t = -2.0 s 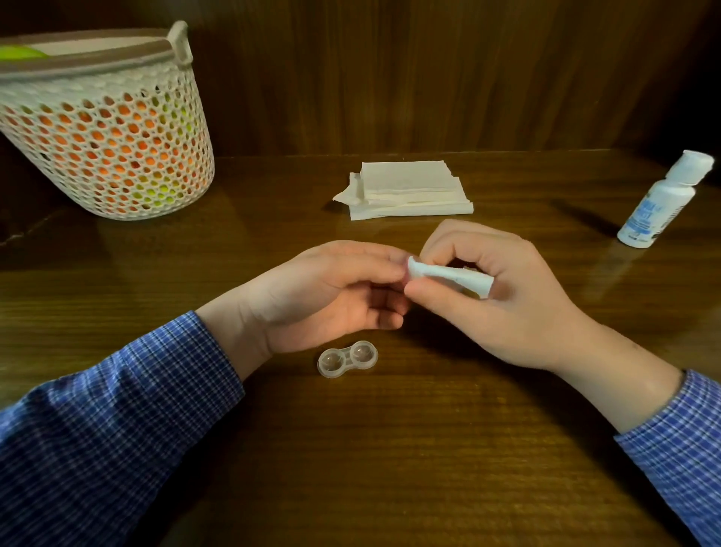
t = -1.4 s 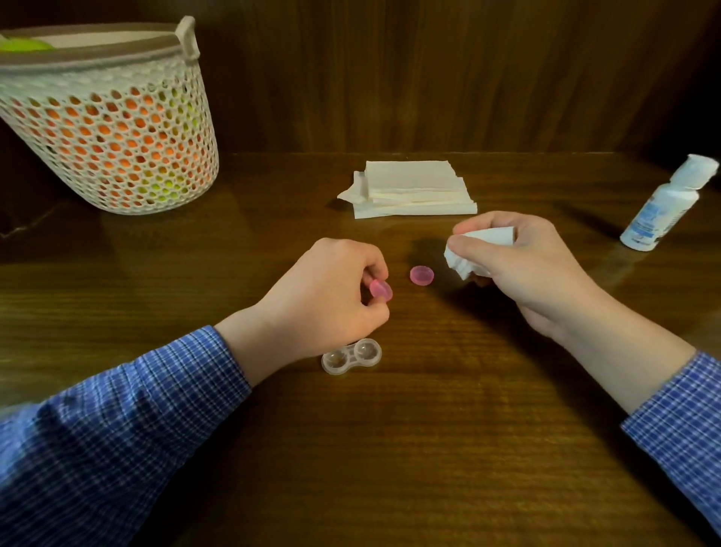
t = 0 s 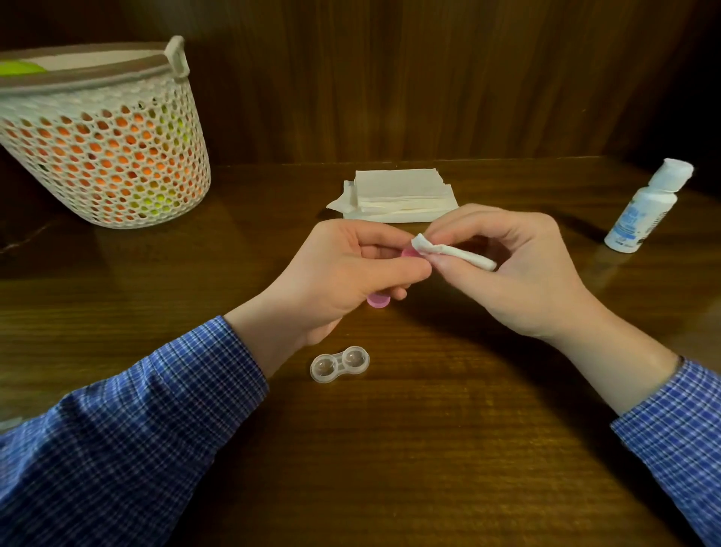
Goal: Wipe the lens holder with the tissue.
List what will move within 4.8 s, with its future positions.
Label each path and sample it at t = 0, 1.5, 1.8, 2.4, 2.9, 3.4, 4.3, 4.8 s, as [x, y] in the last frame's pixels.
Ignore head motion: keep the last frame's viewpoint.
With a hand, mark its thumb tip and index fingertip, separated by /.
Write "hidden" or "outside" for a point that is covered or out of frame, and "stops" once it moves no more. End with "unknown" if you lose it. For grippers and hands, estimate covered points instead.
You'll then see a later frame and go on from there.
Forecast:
folded white tissue: [453, 253] [450, 246] [453, 243] [456, 265] [449, 275] [457, 259] [465, 239] [443, 253]
pink lens holder cap: [411, 250] [419, 244] [419, 234] hidden hidden hidden hidden hidden
left hand: [424, 272]/[430, 253] [413, 232]/[437, 255] [414, 247]/[420, 241] [417, 250]/[445, 261] [414, 232]/[437, 272] [421, 235]/[445, 273] [414, 235]/[432, 272] [414, 239]/[441, 278]
right hand: [426, 254]/[416, 239] [425, 248]/[427, 206] [428, 241]/[433, 213] [418, 264]/[432, 215] [416, 277]/[425, 210] [413, 268]/[426, 203] [422, 256]/[437, 209] [417, 265]/[426, 218]

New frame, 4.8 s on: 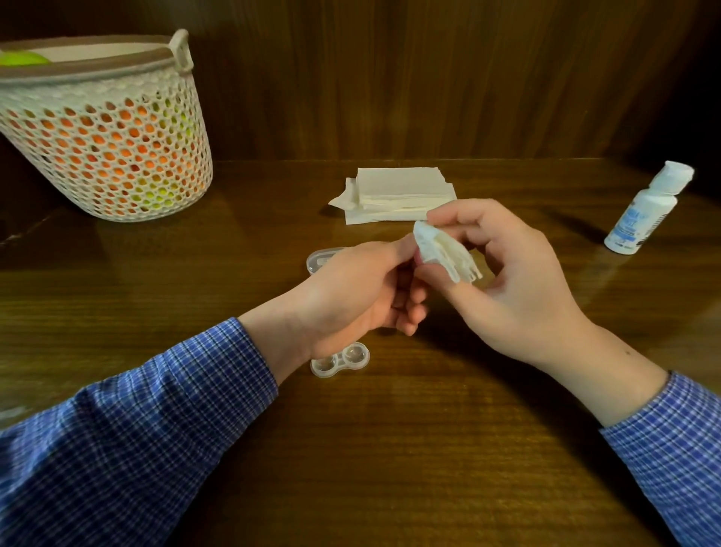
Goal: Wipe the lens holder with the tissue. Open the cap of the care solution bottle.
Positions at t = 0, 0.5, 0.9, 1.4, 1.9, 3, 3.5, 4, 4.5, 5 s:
folded white tissue: [446, 250] [462, 239] [486, 220] [473, 247] [404, 172] [405, 191] stops
pink lens holder cap: hidden [425, 266] [416, 263] [425, 296] stops
white care solution bottle: [647, 211] [647, 211] [647, 211] [647, 211] [647, 211] [647, 211] [520, 212] [397, 266] [400, 268] [396, 275]
left hand: [416, 236]/[442, 276] [424, 257]/[443, 264] [421, 278]/[418, 262] [434, 295]/[430, 288] [387, 230]/[383, 223] [598, 245]/[592, 230] [484, 149]/[491, 116] [354, 200]/[378, 177] [354, 193]/[379, 183] [346, 193]/[374, 193]
right hand: [419, 263]/[429, 216] [431, 246]/[421, 237] [452, 216]/[467, 200] [457, 232]/[471, 217] [400, 161]/[413, 151] [613, 220]/[683, 205] [485, 224]/[480, 221] [386, 264]/[359, 271] [393, 256]/[371, 276] [390, 258]/[366, 281]

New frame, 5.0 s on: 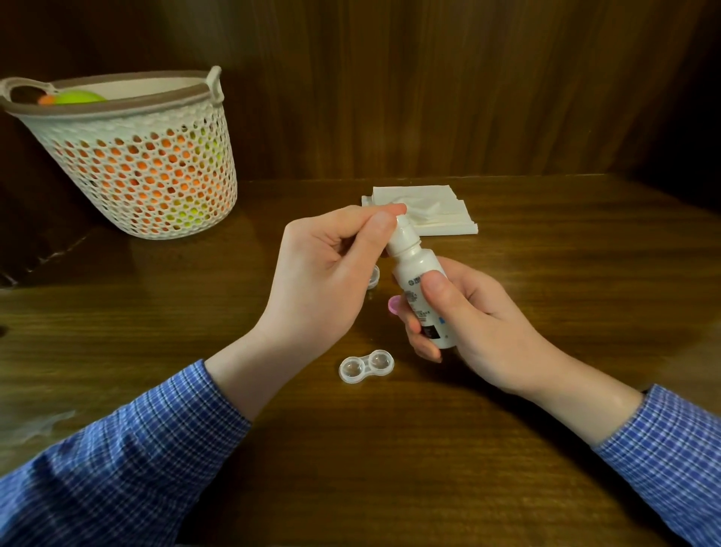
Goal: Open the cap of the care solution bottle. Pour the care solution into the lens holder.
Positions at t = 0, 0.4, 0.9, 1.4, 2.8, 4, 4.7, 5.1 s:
white care solution bottle: [422, 285] [421, 287] [420, 285] [464, 258] [453, 255] [438, 290] [428, 296] [427, 297]
clear double-well lens holder: [366, 365] [366, 365] [366, 365] [366, 365] [368, 365] [382, 352] stops
left hand: [374, 212]/[399, 212] [379, 216]/[403, 214] [369, 199]/[399, 222] [382, 218]/[408, 236] [390, 374]/[388, 361] [389, 365]/[390, 349] stops
right hand: [416, 271]/[392, 292] [414, 273]/[393, 291] [413, 273]/[394, 293] [462, 233]/[415, 256] [459, 234]/[426, 262] [435, 255]/[426, 275] [420, 272]/[414, 274] [417, 275]/[413, 272]

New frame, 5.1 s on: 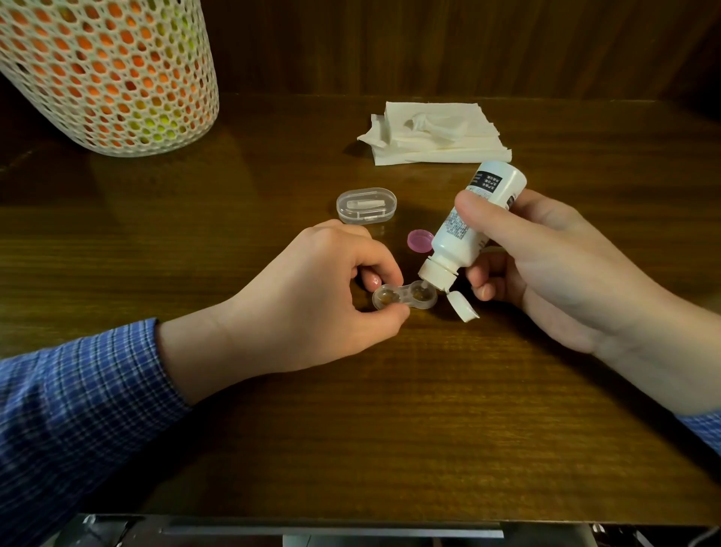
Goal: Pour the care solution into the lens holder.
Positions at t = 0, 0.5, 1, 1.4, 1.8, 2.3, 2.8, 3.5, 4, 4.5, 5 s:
right hand: [462, 194]/[445, 197] [459, 198]/[439, 202] [455, 204]/[437, 220] [456, 204]/[438, 214] stops

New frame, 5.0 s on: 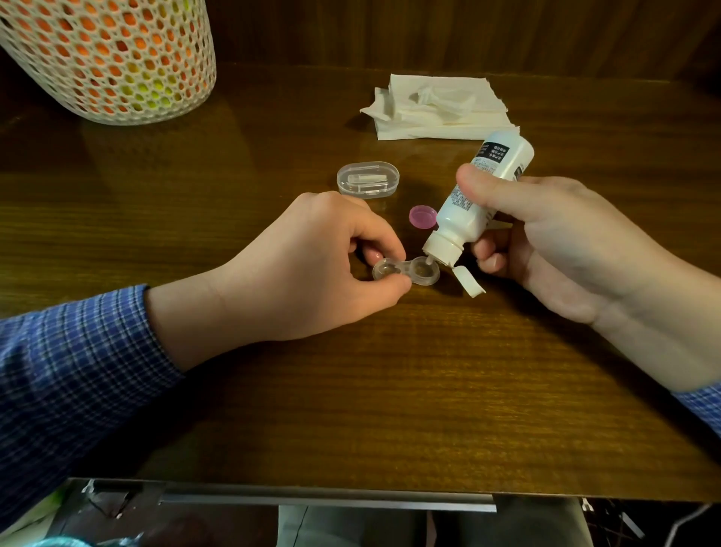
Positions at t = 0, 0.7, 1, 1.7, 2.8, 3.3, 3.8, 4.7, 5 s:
white care solution bottle: [480, 196] [481, 195] [488, 193] [500, 189] [489, 192] stops
clear double-well lens holder: [406, 271] [406, 270] [405, 267] [426, 272] [413, 264] stops
left hand: [409, 277]/[416, 265] [411, 276]/[415, 264] [429, 283]/[411, 266] [425, 277]/[418, 246] [423, 272]/[425, 203] [423, 272]/[423, 197] [423, 270]/[421, 197] [419, 269]/[418, 203] [417, 269]/[417, 203]
right hand: [454, 169]/[447, 190] [454, 169]/[447, 190] [468, 151]/[462, 181] [483, 151]/[472, 178] [462, 167]/[455, 185] [462, 164]/[453, 183] stops

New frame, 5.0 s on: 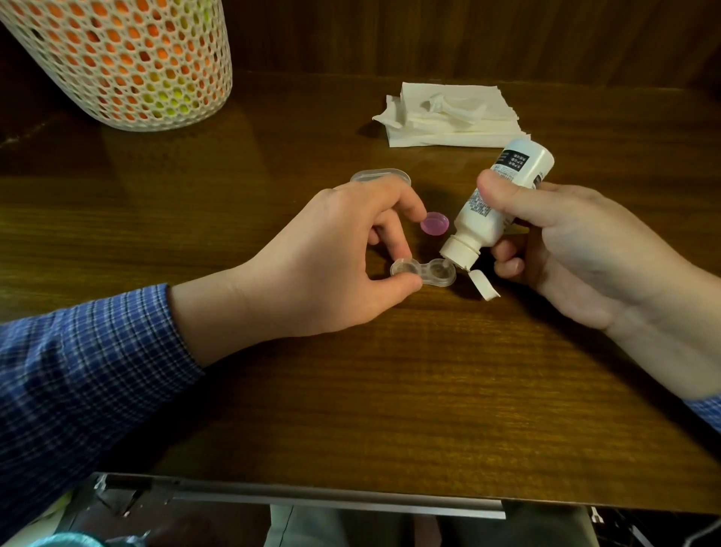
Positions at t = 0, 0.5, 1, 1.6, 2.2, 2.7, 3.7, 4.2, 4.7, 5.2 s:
right hand: [477, 174]/[466, 187] [483, 174]/[466, 187] [485, 169]/[467, 195] [483, 173]/[465, 191] [484, 171]/[465, 197] [479, 172]/[467, 194] [485, 156]/[475, 191] [481, 174]/[465, 193] stops

